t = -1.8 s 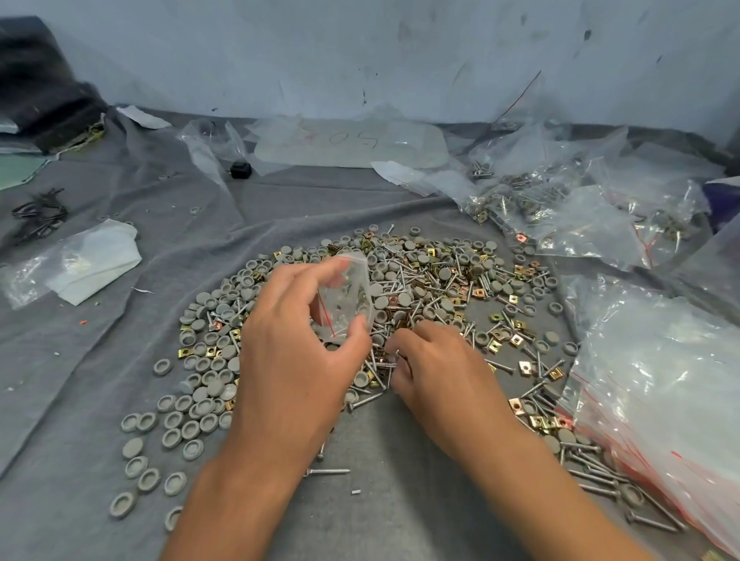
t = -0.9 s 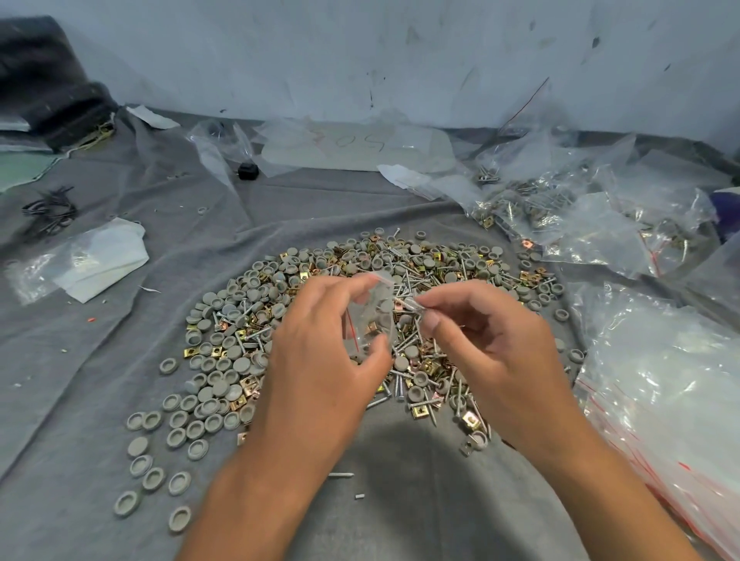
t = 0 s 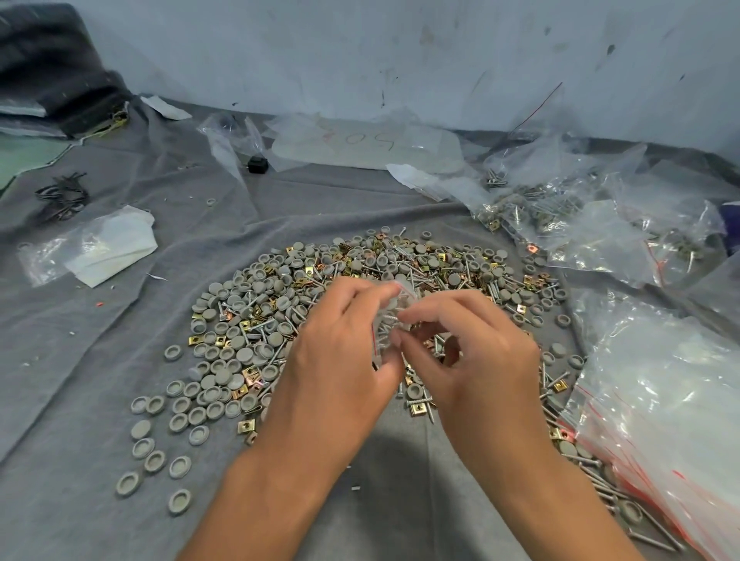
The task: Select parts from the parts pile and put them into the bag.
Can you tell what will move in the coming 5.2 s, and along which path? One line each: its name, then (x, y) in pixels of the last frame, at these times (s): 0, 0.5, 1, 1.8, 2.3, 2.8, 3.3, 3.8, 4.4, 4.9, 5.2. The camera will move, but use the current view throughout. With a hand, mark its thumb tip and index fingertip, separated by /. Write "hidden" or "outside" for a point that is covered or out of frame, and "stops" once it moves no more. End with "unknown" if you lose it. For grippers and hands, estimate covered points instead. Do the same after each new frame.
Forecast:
clear zip bag of parts: (391, 320) (369, 306) (353, 297) (387, 317) (384, 315) (363, 298) (376, 315) (402, 335) stops
silver screws: hidden hidden (401, 389) (396, 306) (385, 329) hidden hidden hidden hidden hidden hidden
brass clip nut: hidden hidden hidden hidden hidden hidden hidden hidden (453, 403) (440, 323) hidden
left hand: (396, 348)/(398, 286) (387, 323)/(378, 261) (370, 315)/(359, 258) (398, 343)/(394, 280) (395, 342)/(395, 279) (363, 300)/(367, 261) (383, 323)/(387, 279) (419, 363)/(417, 305) (411, 353)/(409, 298) stops
right hand: (404, 335)/(404, 321) (430, 322)/(431, 311) (379, 387)/(377, 358) (418, 310)/(400, 294) (395, 332)/(395, 324) (401, 437)/(422, 402) (417, 386)/(410, 361) (428, 335)/(433, 311) (432, 402)/(441, 382) (455, 317)/(446, 322) (453, 329)/(456, 330)

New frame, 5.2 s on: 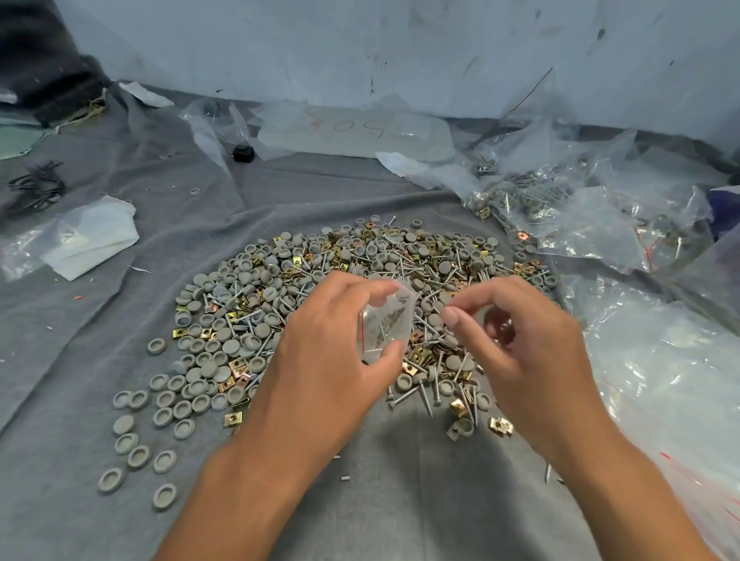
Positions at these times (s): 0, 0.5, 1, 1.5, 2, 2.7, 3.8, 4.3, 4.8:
clear zip bag of parts: (387, 320) (386, 319) (387, 319) (394, 323) (393, 322) (379, 315) (388, 328) (402, 311) (408, 341)
brass clip nut: hidden hidden (469, 391) (454, 327) (420, 305) hidden hidden hidden hidden
left hand: (402, 345)/(400, 290) (401, 346)/(397, 288) (401, 343)/(399, 289) (407, 346)/(407, 287) (411, 345)/(409, 286) (394, 339)/(392, 280) (411, 345)/(405, 288) (411, 348)/(415, 295) (386, 318)/(372, 267)
right hand: (441, 316)/(444, 317) (456, 405)/(453, 398) (461, 404)/(457, 384) (457, 337)/(449, 311) (422, 313)/(420, 301) (406, 348)/(405, 352) (421, 306)/(394, 296) (446, 302)/(437, 301) (453, 323)/(446, 317)

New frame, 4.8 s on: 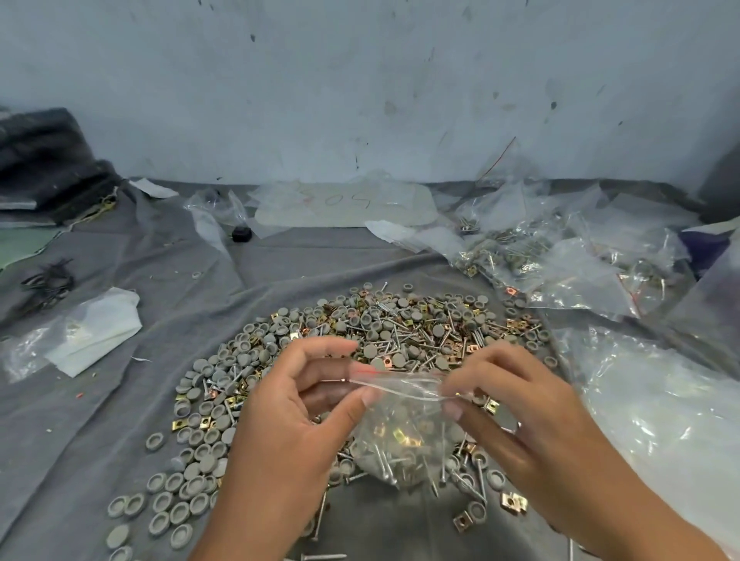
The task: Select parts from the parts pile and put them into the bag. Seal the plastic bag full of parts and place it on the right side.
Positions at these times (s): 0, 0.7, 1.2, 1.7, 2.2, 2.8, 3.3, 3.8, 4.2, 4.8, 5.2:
clear zip bag of parts: (401, 428) (403, 428) (403, 429) (404, 427) (404, 436) (405, 438) (406, 442) (410, 436) (398, 417) (580, 247) (574, 276)
left hand: (378, 405)/(360, 355) (366, 379)/(349, 348) (366, 381)/(345, 348) (368, 384)/(351, 362) (390, 396)/(370, 367) (411, 400)/(373, 364) (391, 411)/(385, 367) (380, 405)/(359, 364) (367, 392)/(345, 356) (311, 336)/(291, 310) (327, 348)/(309, 317)
right hand: (443, 405)/(436, 398) (456, 388)/(465, 357) (460, 379)/(474, 337) (436, 389)/(455, 340) (423, 395)/(444, 342) (410, 395)/(444, 344) (435, 396)/(430, 343) (444, 401)/(439, 356) (417, 372)/(403, 346) (607, 226)/(604, 220) (632, 469)/(634, 425)

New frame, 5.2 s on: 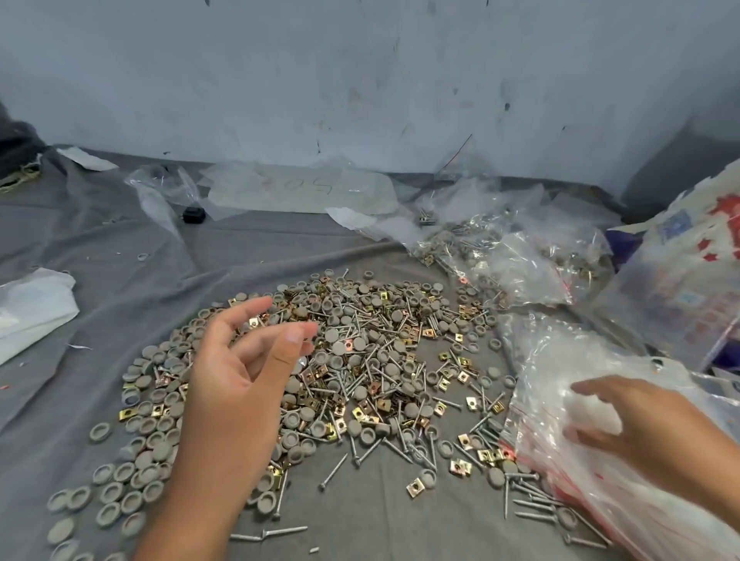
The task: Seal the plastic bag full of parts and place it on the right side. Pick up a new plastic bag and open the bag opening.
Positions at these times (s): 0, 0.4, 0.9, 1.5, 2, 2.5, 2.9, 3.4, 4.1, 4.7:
clear zip bag with red strip: hidden hidden (601, 445) (519, 381) (299, 341) (326, 341) (315, 351) (248, 334) (285, 365) (240, 339)
grey plastic caps: hidden hidden hidden hidden hidden hidden hidden (312, 418) (293, 384) hidden
left hand: (295, 331)/(275, 302) (325, 348)/(306, 313) (357, 352)/(338, 325) (395, 377)/(369, 337) (231, 325)/(240, 323) (364, 378)/(344, 377) (289, 344)/(287, 344) (219, 352)/(257, 337) (317, 396)/(315, 359) (264, 350)/(247, 312)
right hand: (559, 433)/(563, 396) (579, 458)/(566, 415) (580, 489)/(591, 417) (514, 350)/(479, 324) (359, 372)/(348, 351) (346, 381)/(342, 381) (349, 376)/(360, 383) (310, 423)/(298, 408) (305, 394)/(306, 368) (284, 463)/(271, 433)

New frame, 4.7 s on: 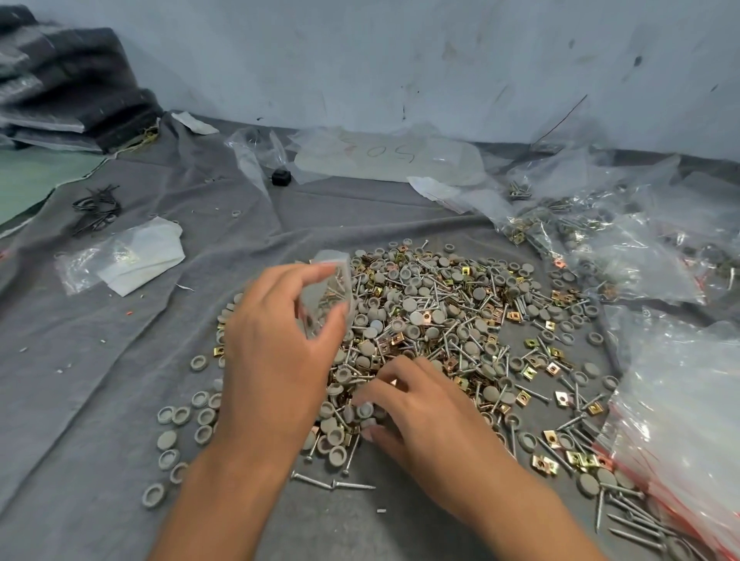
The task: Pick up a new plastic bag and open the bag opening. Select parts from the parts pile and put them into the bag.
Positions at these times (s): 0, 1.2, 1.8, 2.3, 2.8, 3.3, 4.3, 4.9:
clear zip bag with red strip: (327, 291) (331, 309) (369, 341) (384, 348) (348, 300) (384, 332) (408, 341) (406, 344)
grey plastic caps: hidden (345, 434) (381, 347) hidden hidden hidden hidden hidden
silver screws: hidden hidden hidden hidden hidden (462, 372) (441, 337) (412, 347)
left hand: (349, 305)/(337, 265) (353, 322)/(340, 278) (386, 363)/(384, 313) (398, 367)/(407, 321) (374, 314)/(353, 262) (407, 349)/(405, 304) (433, 365)/(430, 319) (424, 365)/(423, 317)
right hand: (358, 421)/(346, 389) (340, 433)/(331, 410) (394, 353)/(392, 338) (396, 354)/(395, 351) (462, 327)/(468, 317) (452, 374)/(457, 361) (460, 339)/(459, 331) (427, 353)/(418, 341)

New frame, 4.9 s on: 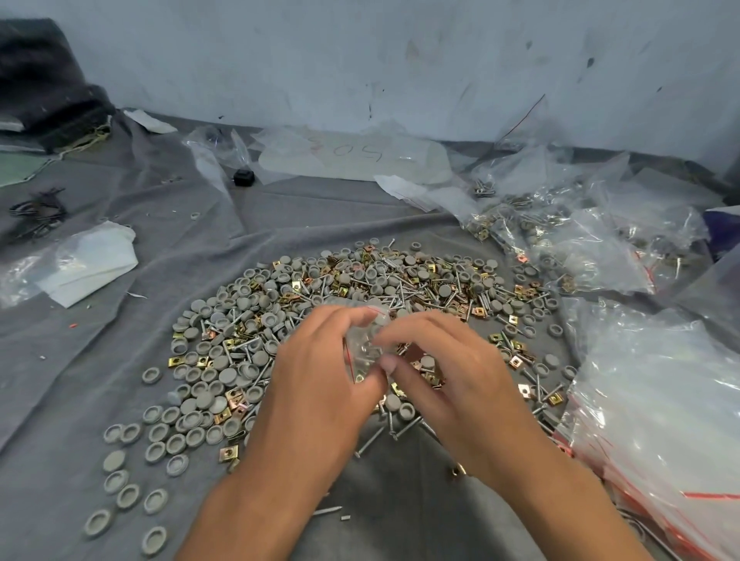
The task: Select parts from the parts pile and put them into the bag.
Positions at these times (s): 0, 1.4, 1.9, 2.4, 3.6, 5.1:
clear zip bag with red strip: (365, 345) (376, 350) (336, 311) (345, 322) (366, 339) (362, 337)
left hand: (384, 366)/(383, 317) (385, 370)/(390, 306) (366, 325)/(344, 262) (363, 337)/(354, 281) (386, 351)/(374, 298) (377, 350)/(372, 295)
right hand: (385, 353)/(376, 342) (399, 344)/(386, 333) (425, 339)/(421, 322) (419, 371)/(418, 353) (372, 326)/(375, 310) (414, 349)/(408, 336)

